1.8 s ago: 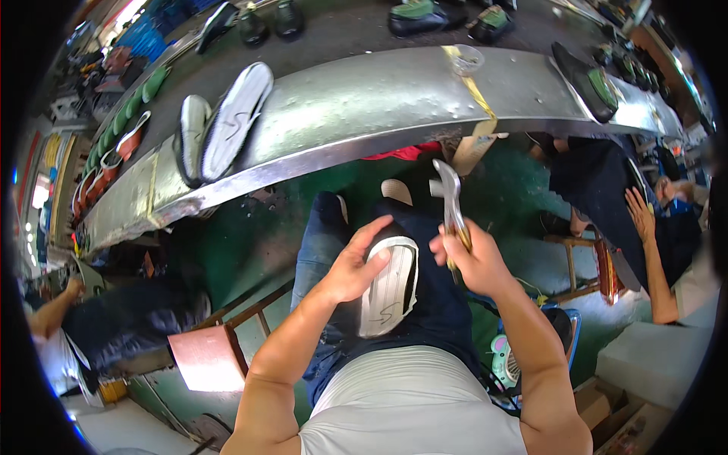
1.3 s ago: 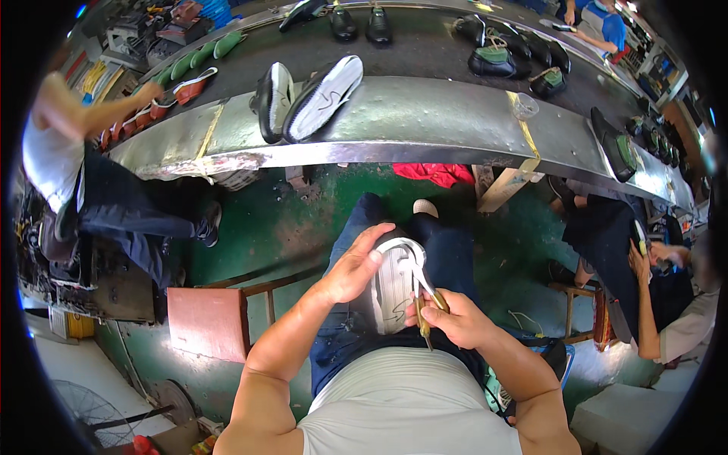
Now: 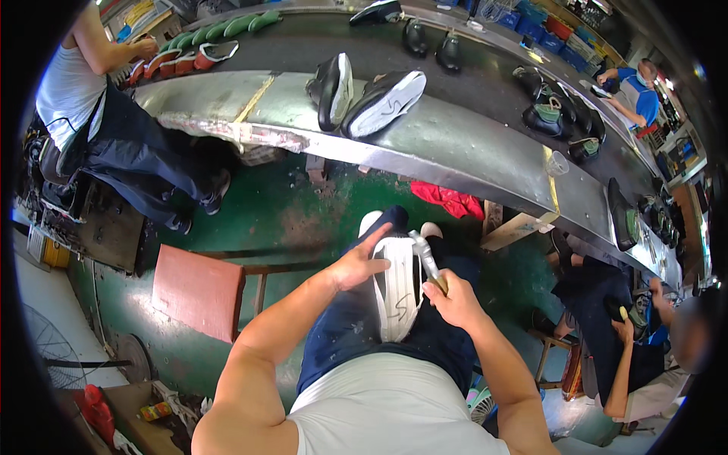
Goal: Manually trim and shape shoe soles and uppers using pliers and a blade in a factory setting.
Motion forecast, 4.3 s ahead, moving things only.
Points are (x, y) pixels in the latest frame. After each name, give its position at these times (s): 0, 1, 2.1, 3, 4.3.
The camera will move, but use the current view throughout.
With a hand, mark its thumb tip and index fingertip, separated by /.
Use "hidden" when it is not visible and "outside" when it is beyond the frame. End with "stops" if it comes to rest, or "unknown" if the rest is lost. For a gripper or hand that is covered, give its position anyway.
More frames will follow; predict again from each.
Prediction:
metal lasting pliers: (429, 263) (453, 337) (467, 313) (465, 319) (438, 313)
black and green shoe with white insole marked 5: (397, 287) (437, 306) (435, 300) (440, 297) (426, 301)
left hand: (389, 267)/(394, 236) (412, 333)/(415, 288) (427, 309)/(443, 289) (406, 322)/(424, 280) (423, 286)/(424, 280)
right hand: (423, 284)/(434, 286) (459, 352)/(461, 337) (470, 334)/(472, 331) (455, 340)/(456, 333) (437, 332)/(441, 327)

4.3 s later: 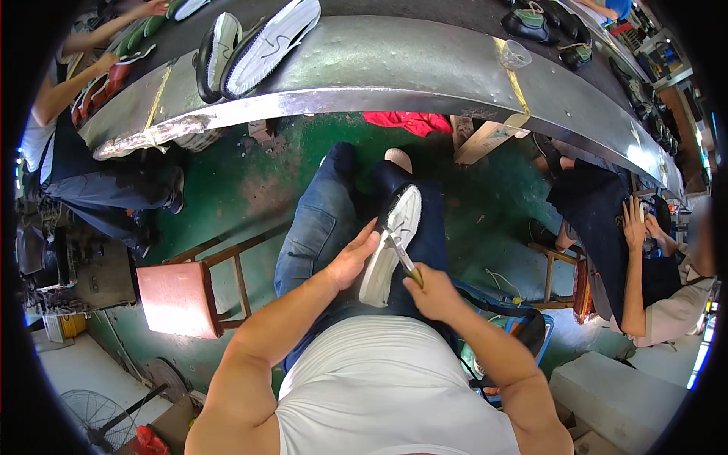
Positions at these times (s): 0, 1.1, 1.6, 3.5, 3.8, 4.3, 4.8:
metal lasting pliers: (404, 258) (420, 220) (419, 280) (433, 252) (431, 248) (427, 260) (391, 262)
black and green shoe with white insole marked 5: (390, 245) (394, 245) (388, 247) outside stops
black and green shoe with white insole marked 5: (271, 48) (271, 48) (271, 48) (271, 48) (263, 52) (359, 252) (356, 255)
left hand: (377, 231)/(383, 221) (388, 243)/(377, 209) (392, 242)/(381, 213) (331, 8)/outside (304, 4)/(300, 4) (360, 222)/(350, 176) (350, 225)/(347, 189)
right hand: (406, 280)/(411, 273) (424, 236)/(426, 248) (426, 297)/(426, 289) (441, 258)/(425, 268) (439, 255)/(422, 265) (425, 288)/(423, 278) (393, 277)/(384, 276)

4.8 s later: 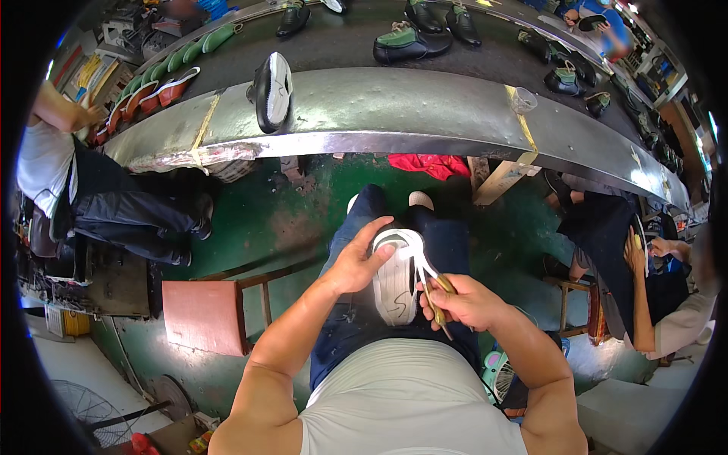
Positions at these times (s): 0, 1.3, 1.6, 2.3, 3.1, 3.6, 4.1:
metal lasting pliers: (427, 280) (450, 239) (440, 225) (428, 273) (409, 261) (397, 236) (430, 257)
black and green shoe with white insole marked 5: (394, 276) (416, 292) (418, 284) (392, 274) (391, 272) (389, 272) (405, 267)
left hand: (391, 248)/(389, 217) (405, 315)/(406, 267) (408, 300)/(403, 254) (388, 242)/(387, 218) (380, 239)/(378, 217) (379, 235)/(375, 213) (383, 250)/(374, 227)
right hand: (429, 292)/(420, 293) (433, 269)/(429, 254) (435, 255)/(430, 244) (427, 288)/(421, 283) (420, 278)/(427, 272) (402, 253)/(414, 252) (413, 267)/(423, 258)

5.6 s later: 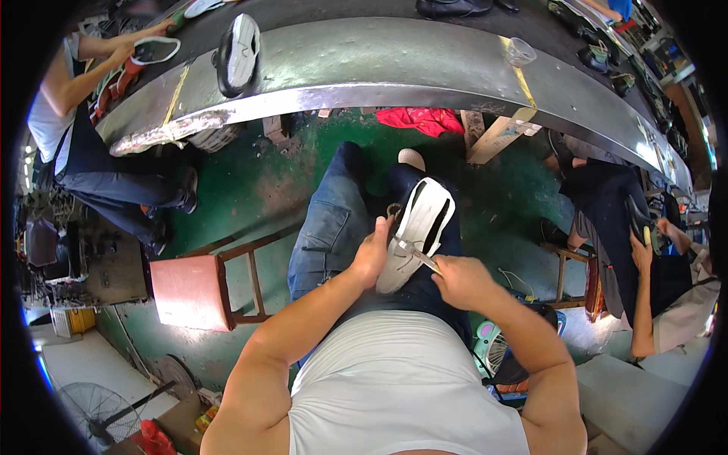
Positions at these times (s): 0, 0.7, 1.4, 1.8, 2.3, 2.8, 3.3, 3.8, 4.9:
metal lasting pliers: (423, 258) (449, 234) (428, 241) (470, 246) (456, 249) (442, 242) (419, 249) (437, 252) (428, 262)
black and green shoe with white insole marked 5: (414, 235) (412, 232) (419, 234) (415, 212) (404, 230) (416, 235) (406, 231) stops
left hand: (384, 221)/(397, 219) (408, 238)/(416, 209) (399, 259)/(389, 227) (390, 230)/(383, 172) (402, 231)/(397, 215) (401, 235)/(396, 236) (406, 213)/(396, 202) (418, 216)/(405, 203) (426, 221)/(407, 208)
right hand: (437, 283)/(440, 271) (455, 257)/(460, 259) (436, 255)/(443, 252) (456, 272)/(454, 265) (458, 271)/(458, 261) (448, 263)/(449, 260) (415, 268)/(420, 266) (445, 266)/(429, 266) (445, 280)/(445, 257)

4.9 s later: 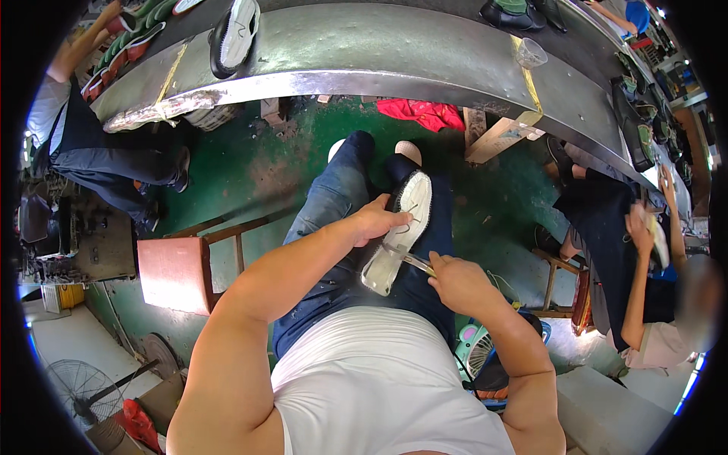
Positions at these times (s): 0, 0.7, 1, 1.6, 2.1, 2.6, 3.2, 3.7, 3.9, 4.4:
metal lasting pliers: (414, 262) (408, 293) (422, 298) (439, 259) (437, 249) (435, 243) (437, 247) (383, 249) (380, 239) (379, 231)
black and green shoe with white insole marked 5: (397, 232) (401, 232) (406, 238) (376, 190) outside outside stops
black shoe with white insole marked 2: (234, 36) (234, 36) (234, 36) (234, 36) (234, 36) (215, 49) (329, 210) (348, 239) stops
left hand: (416, 218)/(398, 203) (402, 243)/(382, 201) (392, 270)/(375, 222) (343, 229)/(348, 187) outside (218, 26)/(204, 13) (329, 190)/(318, 130) (343, 206)/(350, 173) stops
right hand: (430, 281)/(433, 258) (433, 306)/(434, 296) (436, 317)/(435, 319) (440, 271)/(432, 277) (446, 257)/(426, 265) (443, 251)/(425, 262) (431, 262)/(428, 265) (384, 276)/(375, 267) (380, 260)/(374, 262) (397, 256)/(400, 241)

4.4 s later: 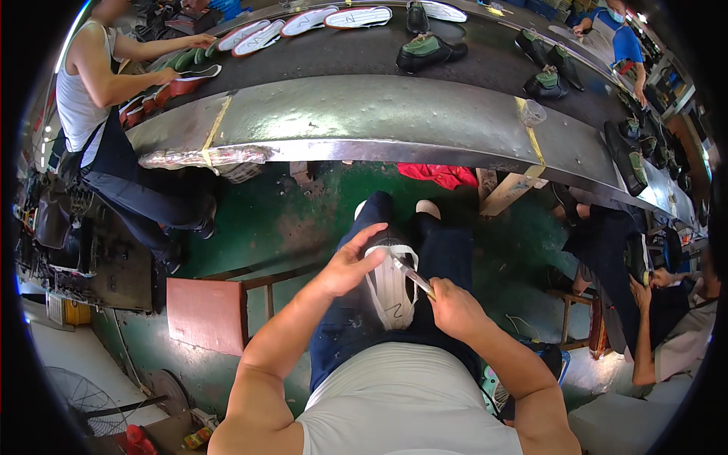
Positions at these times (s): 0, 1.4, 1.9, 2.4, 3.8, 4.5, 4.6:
metal lasting pliers: (415, 278) (450, 276) (459, 302) (442, 295) (442, 283) (484, 288) (483, 288)
black shoe with white insole marked 2: (390, 282) (419, 277) (434, 280) (431, 276) (436, 279) (436, 249) (432, 254)
left hand: (385, 255)/(387, 225) (399, 277)/(413, 258) (414, 307)/(413, 268) (411, 260)/(411, 262) (420, 295)/(411, 266) (447, 229)/(432, 204) (451, 222)/(435, 205)
right hand: (431, 298)/(433, 285) (433, 292)/(448, 277) (465, 317)/(468, 303) (450, 317)/(454, 306) (453, 298)/(456, 296) (472, 307)/(471, 306) (472, 307)/(471, 306)

